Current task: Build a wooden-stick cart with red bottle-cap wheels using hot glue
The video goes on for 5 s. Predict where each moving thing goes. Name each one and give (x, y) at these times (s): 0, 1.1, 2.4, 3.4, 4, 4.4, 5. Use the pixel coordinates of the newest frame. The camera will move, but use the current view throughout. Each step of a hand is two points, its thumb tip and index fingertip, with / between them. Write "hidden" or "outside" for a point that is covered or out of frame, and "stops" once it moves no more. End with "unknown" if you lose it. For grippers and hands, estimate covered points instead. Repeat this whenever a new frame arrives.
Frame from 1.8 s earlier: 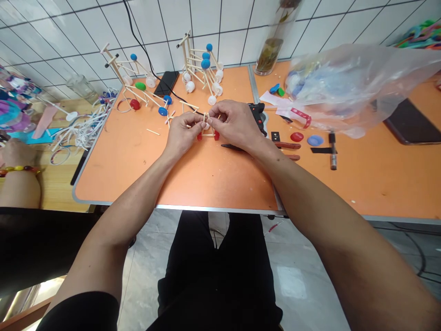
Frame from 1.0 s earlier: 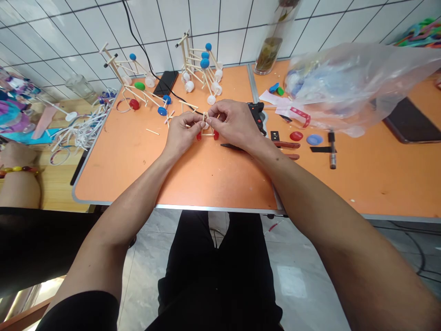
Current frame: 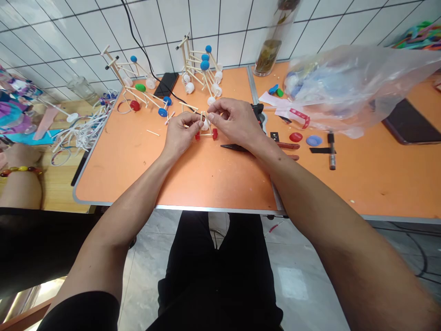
stick axle assembly with two red bottle-cap wheels: (206, 131) (201, 125) (205, 131) (214, 116) (217, 111) stops
wooden-stick cart frame with white cap wheel: (193, 111) (193, 111) (193, 111) (193, 111) (193, 111) (193, 111) (184, 115)
left hand: (208, 122)/(202, 125) (200, 111)/(193, 117) (209, 114)/(200, 122) (176, 99)/(174, 103) (176, 115)/(172, 114) (183, 123)/(183, 117) (179, 116)/(182, 118)
right hand: (203, 116)/(206, 119) (202, 132)/(206, 127) (200, 128)/(207, 128) (206, 117)/(219, 120) (211, 112)/(222, 115) (214, 113)/(224, 117) (214, 113)/(225, 118)

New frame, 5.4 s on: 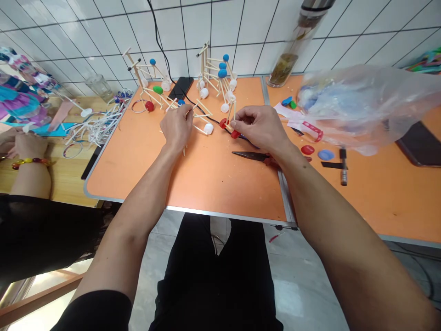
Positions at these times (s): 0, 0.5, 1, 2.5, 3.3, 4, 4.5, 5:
stick axle assembly with two red bottle-cap wheels: (229, 122) (222, 130) (222, 132) (212, 141) (218, 144) stops
wooden-stick cart frame with white cap wheel: (198, 117) (196, 110) (198, 112) (201, 112) (213, 115) (212, 112) (208, 114) (196, 109)
left hand: (190, 114)/(191, 114) (195, 108)/(194, 110) (197, 107)/(197, 109) (195, 113)/(198, 113) (206, 116)/(210, 118) (204, 101)/(198, 100) (205, 108)/(203, 109) (196, 107)/(192, 105)
right hand: (226, 123)/(235, 128) (220, 131)/(225, 136) (220, 131)/(224, 137) (219, 143)/(217, 146) (218, 120)/(219, 121) (222, 118)/(223, 127) (215, 119)/(219, 128) (220, 128)/(218, 129)

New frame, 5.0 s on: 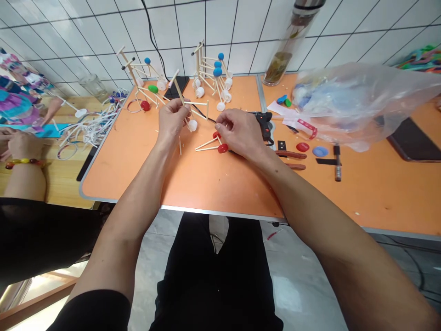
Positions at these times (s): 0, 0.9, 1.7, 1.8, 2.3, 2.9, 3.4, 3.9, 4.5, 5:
stick axle assembly with two red bottle-cap wheels: (214, 143) (208, 143) (216, 125) (217, 125) (217, 124) (217, 132) (213, 135) (209, 138) (207, 138) (213, 133)
left hand: (192, 106)/(189, 104) (185, 106)/(185, 105) (191, 111)/(189, 111) (192, 111)/(188, 111) (194, 111)/(191, 111) (196, 113)/(194, 114) (196, 114)/(195, 115) (194, 113)/(192, 113) (195, 114)/(194, 114) (186, 110)/(184, 110)
right hand: (217, 126)/(214, 127) (213, 142)/(210, 147) (220, 129)/(217, 133) (220, 129)/(218, 133) (220, 128)/(219, 132) (218, 131)/(216, 135) (222, 127)/(217, 127) (216, 134)/(212, 136) (211, 138)/(210, 140) (214, 137)/(212, 140)

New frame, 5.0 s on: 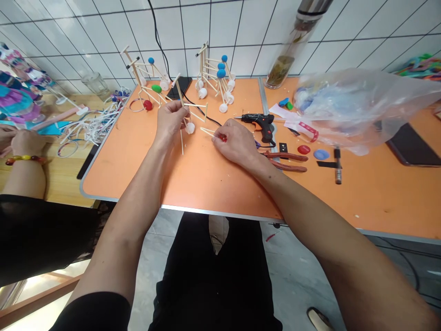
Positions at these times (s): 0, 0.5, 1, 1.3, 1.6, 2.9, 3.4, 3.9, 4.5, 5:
stick axle assembly with two red bottle-cap wheels: (215, 134) (220, 125) (220, 124) (218, 129) (216, 129) (217, 130) stops
wooden-stick cart frame with white cap wheel: (189, 109) (193, 111) (196, 113) stops
left hand: (189, 111)/(187, 111) (193, 110)/(190, 112) (197, 112)/(193, 114) (197, 113)/(195, 114) (198, 113)/(194, 114) (197, 115)/(195, 114) (197, 115)/(195, 116) (197, 115)/(196, 114) stops
right hand: (216, 137)/(214, 141) (221, 130)/(221, 134) (221, 130)/(221, 134) (217, 132)/(218, 136) (216, 133)/(217, 137) (217, 128)/(219, 134) (222, 114)/(221, 114) (213, 114)/(209, 111) (210, 112)/(207, 113) (209, 114)/(204, 112)

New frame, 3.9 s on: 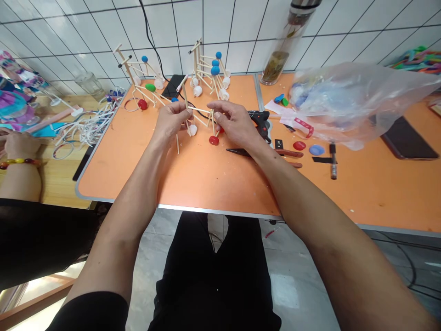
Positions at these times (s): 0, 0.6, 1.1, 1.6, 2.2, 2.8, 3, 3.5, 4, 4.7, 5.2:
right hand: (207, 112)/(204, 109) (204, 110)/(201, 111) (203, 112)/(199, 111) (204, 110)/(201, 112) (205, 112)/(202, 113) (202, 113)/(201, 113) (201, 114)/(201, 113) (204, 117)/(202, 117) (204, 117)/(203, 122) (211, 123)/(210, 127) (212, 124)/(212, 129)

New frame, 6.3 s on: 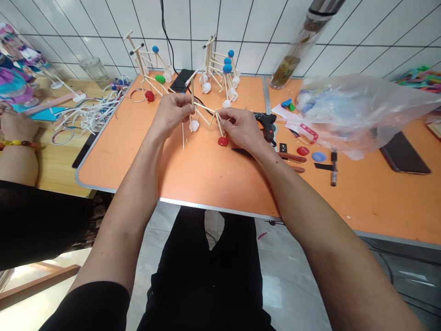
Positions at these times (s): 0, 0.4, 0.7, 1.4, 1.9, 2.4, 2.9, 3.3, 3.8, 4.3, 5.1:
right hand: (220, 123)/(214, 124) (219, 121)/(214, 123) (219, 117)/(215, 122) (220, 122)/(215, 125) (221, 122)/(220, 126) (220, 118)/(220, 126) (221, 105)/(221, 107) (211, 126)/(217, 124) (216, 127)/(225, 128) (215, 127)/(220, 128) (218, 124)/(220, 125)

